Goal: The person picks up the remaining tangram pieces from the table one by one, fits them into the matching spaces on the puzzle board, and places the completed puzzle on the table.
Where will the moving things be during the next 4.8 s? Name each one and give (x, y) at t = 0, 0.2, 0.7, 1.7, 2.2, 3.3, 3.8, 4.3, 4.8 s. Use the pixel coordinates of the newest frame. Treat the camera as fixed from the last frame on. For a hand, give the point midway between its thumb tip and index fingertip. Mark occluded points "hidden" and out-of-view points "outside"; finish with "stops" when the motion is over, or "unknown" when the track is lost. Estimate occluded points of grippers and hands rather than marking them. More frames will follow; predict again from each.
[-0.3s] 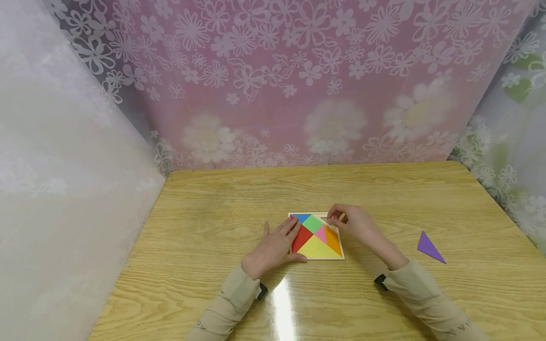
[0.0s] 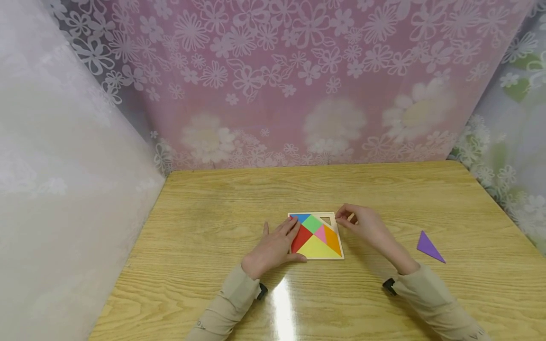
purple triangle tangram piece: (428, 247) (428, 247) (428, 247) (428, 247) (424, 240) (410, 233) (397, 224) (383, 220) (369, 219)
right hand: (343, 221) (351, 221) (383, 219) (428, 236) (424, 240) (411, 232) (400, 221) (389, 218) (378, 217)

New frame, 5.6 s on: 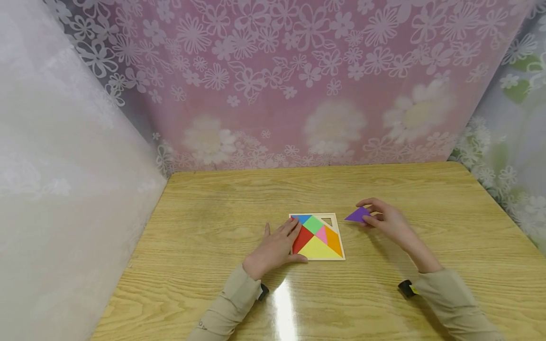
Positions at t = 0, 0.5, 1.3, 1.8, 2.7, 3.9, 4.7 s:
purple triangle tangram piece: (358, 216) (352, 216) (336, 218) (334, 217) (328, 219) stops
right hand: (365, 211) (358, 212) (343, 214) (341, 212) (334, 215) (335, 218) (338, 239)

